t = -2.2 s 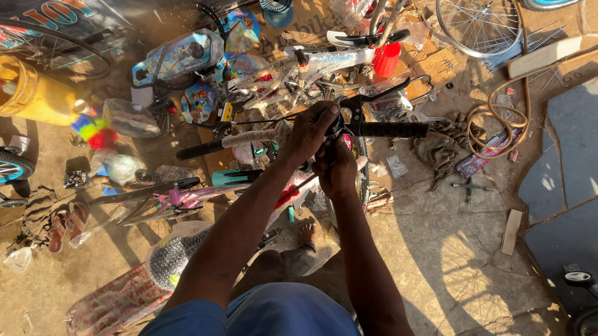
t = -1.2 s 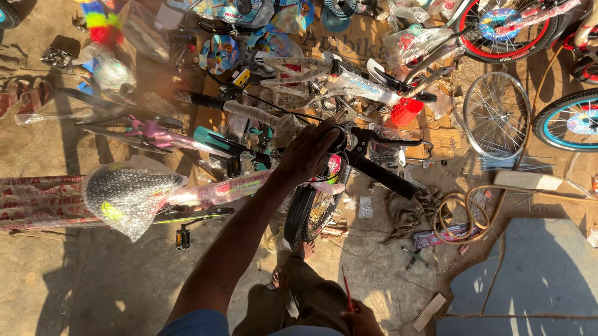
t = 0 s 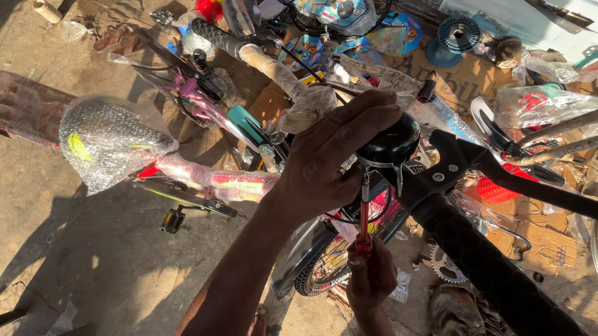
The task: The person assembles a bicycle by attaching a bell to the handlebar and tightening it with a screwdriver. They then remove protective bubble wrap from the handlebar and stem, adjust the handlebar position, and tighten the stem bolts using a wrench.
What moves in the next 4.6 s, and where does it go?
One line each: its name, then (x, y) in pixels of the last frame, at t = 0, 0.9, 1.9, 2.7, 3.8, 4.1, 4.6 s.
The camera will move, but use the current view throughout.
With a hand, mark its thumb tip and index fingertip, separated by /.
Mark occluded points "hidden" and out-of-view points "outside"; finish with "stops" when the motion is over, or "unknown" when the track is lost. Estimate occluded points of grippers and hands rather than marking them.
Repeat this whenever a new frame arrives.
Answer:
black bicycle bell: (390, 140) (391, 140) (389, 139) (388, 139) (394, 138) (401, 149) (395, 162)
red-handled screwdriver: (364, 229) (361, 228) (362, 225) (353, 229) (372, 224) (380, 231) (367, 239)
pink bicycle with wrapped handlebar: (285, 173) (281, 169) (284, 160) (276, 162) (295, 160) (301, 169) (301, 177)
left hand: (357, 160)/(387, 117) (361, 155)/(388, 109) (357, 161)/(387, 110) (353, 161)/(386, 108) (407, 144)/(415, 126) (404, 134)/(412, 128) (393, 142)/(402, 132)
right hand: (357, 252)/(368, 235) (358, 259)/(352, 241) (359, 252)/(369, 235) (342, 266)/(330, 245) (383, 255)/(366, 241) (381, 239)/(393, 228) (385, 248)/(368, 244)

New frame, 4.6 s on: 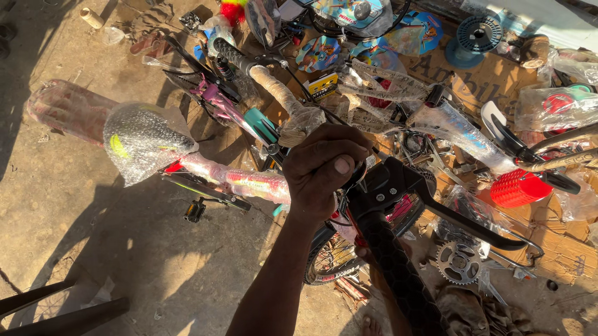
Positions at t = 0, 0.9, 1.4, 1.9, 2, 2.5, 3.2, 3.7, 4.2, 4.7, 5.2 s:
black bicycle bell: (351, 174) (333, 161) (341, 168) (341, 158) (341, 158) (341, 158) (351, 155) (349, 156) (349, 154) (348, 155) (348, 159)
red-handled screwdriver: (357, 233) (377, 234) (395, 260) (409, 281) (437, 298) (453, 252) (396, 222) (386, 217) (388, 215) (373, 215) (380, 214)
pink bicycle with wrapped handlebar: (280, 182) (267, 192) (261, 197) (296, 199) (304, 196) (310, 193) (297, 155) (295, 153) stops
left hand: (350, 159)/(363, 149) (348, 161)/(356, 136) (352, 172)/(342, 143) (337, 182)/(364, 173) (330, 184)/(366, 170) (321, 192)/(349, 179) (368, 160)/(351, 141) (371, 156)/(353, 137) (367, 157)/(350, 139) (360, 149)/(342, 141) (367, 154)/(344, 141)
right hand: (372, 242)/(359, 238) (393, 235)/(385, 221) (355, 222)/(341, 225) (417, 287)/(400, 294) (446, 289)/(428, 298) (467, 284)/(452, 272) (398, 232)/(397, 225) (394, 227)/(391, 219) (400, 213)/(386, 208) (393, 219)/(391, 203) (384, 227)/(380, 212)

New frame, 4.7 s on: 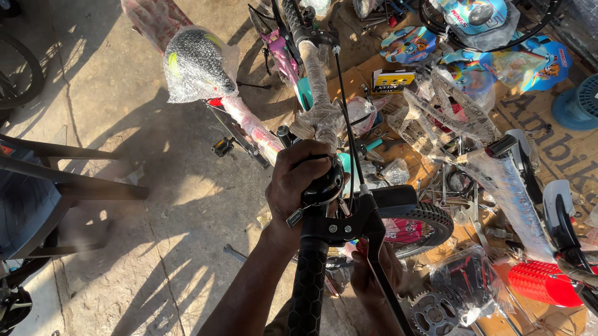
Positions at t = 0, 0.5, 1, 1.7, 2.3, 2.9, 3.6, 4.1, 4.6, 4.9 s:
black bicycle bell: (324, 182) (322, 186) (320, 184) (321, 184) (324, 184) (319, 181) (303, 190) (280, 179) (262, 169) (245, 210)
red-handled screwdriver: (353, 238) (360, 241) (356, 228) (360, 252) (357, 257) (360, 243) outside outside (367, 318) (357, 329)
pink bicycle with wrapped handlebar: (276, 151) (273, 155) (274, 151) (275, 149) (276, 154) (271, 153) (251, 176) (225, 169) (244, 170) (245, 194)
left hand: (346, 179)/(323, 166) (351, 187)/(323, 168) (354, 189)/(325, 170) (354, 190)/(324, 170) (352, 187)/(324, 171) (345, 188)/(320, 169) (333, 219)/(312, 170) (288, 245)/(304, 173) (278, 229)/(299, 164) (247, 208)/(307, 181)
right hand: (369, 253)/(377, 237) (357, 256)/(362, 239) (388, 259)/(365, 255) (368, 255)/(356, 245) (366, 245)/(351, 237) (361, 249)/(356, 243) (348, 313)/(323, 335) outside outside/(348, 324) outside/(342, 325)

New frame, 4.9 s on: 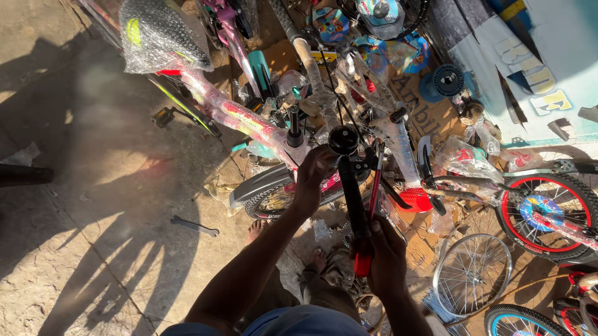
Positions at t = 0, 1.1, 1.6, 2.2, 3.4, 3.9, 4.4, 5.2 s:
red-handled screwdriver: (372, 213) (407, 243) (425, 240) (398, 171) (331, 99) (310, 112) (315, 244) (335, 225)
pink bicycle with wrapped handlebar: (295, 151) (295, 150) (278, 151) (278, 174) (218, 149) (222, 152) (218, 154) (221, 149)
left hand: (319, 157)/(334, 140) (341, 149)/(375, 156) (317, 216)/(321, 210) (206, 242)/(196, 249) unknown
right hand: (377, 222)/(361, 215) (418, 266)/(401, 252) (429, 263)/(421, 250) (383, 182)/(380, 172) (308, 74)/(311, 83) (293, 77)/(292, 83) (313, 226)/(306, 227) (340, 225)/(337, 225)

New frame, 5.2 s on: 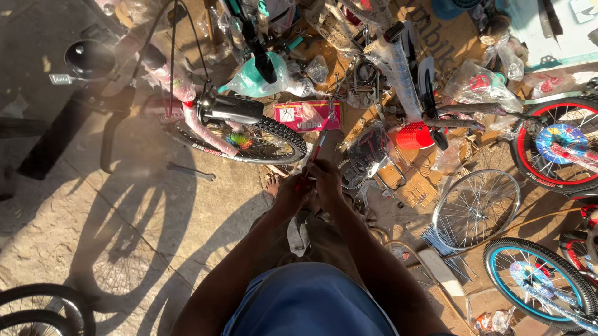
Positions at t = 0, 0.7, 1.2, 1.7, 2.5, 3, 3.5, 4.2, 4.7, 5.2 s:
black bicycle bell: (90, 60) hidden hidden hidden (72, 76) (85, 65) (75, 79) (88, 166) stops
red-handled screwdriver: (311, 163) (322, 140) (330, 105) (330, 105) hidden hidden hidden hidden hidden hidden
pink bicycle with wrapped handlebar: (173, 79) (173, 79) (173, 79) (173, 79) (156, 71) (156, 80) (159, 92) (170, 94) (177, 106) (168, 126)
steel wrench: hidden hidden (337, 80) (342, 106) (303, 119) (252, 135) (187, 142) (144, 29) (153, 59) (148, 91)
left hand: (312, 185)/(312, 181) (328, 146)/(321, 143) (331, 134)/(328, 126) (313, 185)/(312, 180) (64, 65)/outside (35, 78)/outside (32, 95)/outside (158, 94)/(115, 69) (157, 113)/(110, 75) (142, 158)/(93, 114)
right hand: (312, 162)/(309, 163) (337, 126)/(334, 128) (337, 87)/(341, 84) (336, 122)/(336, 124) (274, 159)/(276, 165) (250, 164)/(249, 158) (193, 149)/(192, 156) (145, 13)/(166, 10) (156, 54)/(173, 53) (153, 77)/(141, 77)

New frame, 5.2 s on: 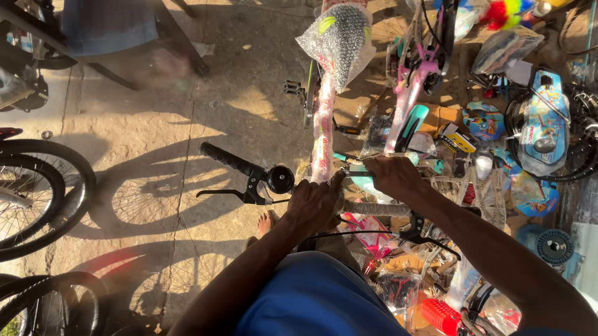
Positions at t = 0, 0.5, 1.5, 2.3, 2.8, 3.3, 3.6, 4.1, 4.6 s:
pink bicycle with wrapped handlebar: (320, 177) (309, 176) (325, 166) (329, 166) (329, 161) (332, 163) (334, 165) (341, 167) (341, 161)
steel wrench: (363, 174) (343, 162) (370, 159) (354, 113) (325, 81) (378, 157) (381, 158) (330, 111) (388, 184)
left hand: (330, 214)/(336, 170) (316, 210)/(317, 167) (340, 197)/(340, 159) (359, 182)/(354, 155) (349, 183)/(343, 160) (361, 191)/(351, 171) (360, 189)/(360, 156) (364, 202)/(374, 178) (350, 200)/(364, 199)
right hand: (376, 171)/(368, 164) (356, 158)/(340, 150) (383, 165)/(381, 157) (368, 127)/(354, 122) (337, 96)/(335, 85) (396, 169)/(383, 155) (401, 165)/(387, 155) (348, 109)/(344, 111) (396, 195)/(394, 187)

